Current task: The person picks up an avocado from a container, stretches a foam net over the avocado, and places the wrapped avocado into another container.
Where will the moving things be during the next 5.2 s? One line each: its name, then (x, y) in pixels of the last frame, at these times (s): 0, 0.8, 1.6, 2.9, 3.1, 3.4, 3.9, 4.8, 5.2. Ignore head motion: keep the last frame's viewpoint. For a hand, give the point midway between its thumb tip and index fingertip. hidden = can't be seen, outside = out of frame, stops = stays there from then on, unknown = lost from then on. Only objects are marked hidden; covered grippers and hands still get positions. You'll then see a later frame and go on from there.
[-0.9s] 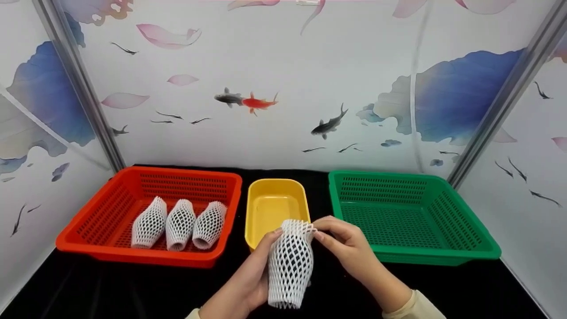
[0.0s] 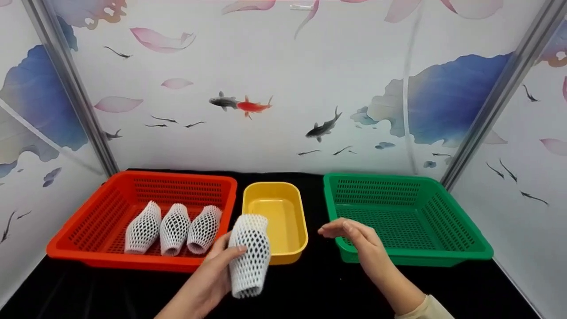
avocado in white foam net: (249, 255) (186, 247) (147, 245) (112, 235) (112, 226) (112, 222) (105, 216) (110, 218) (110, 222)
left hand: (246, 238) (181, 235) (147, 239) (114, 230) (115, 223) (114, 218) (106, 211) (115, 211) (116, 217)
right hand: (337, 226) (348, 228) (351, 245) (354, 254) stops

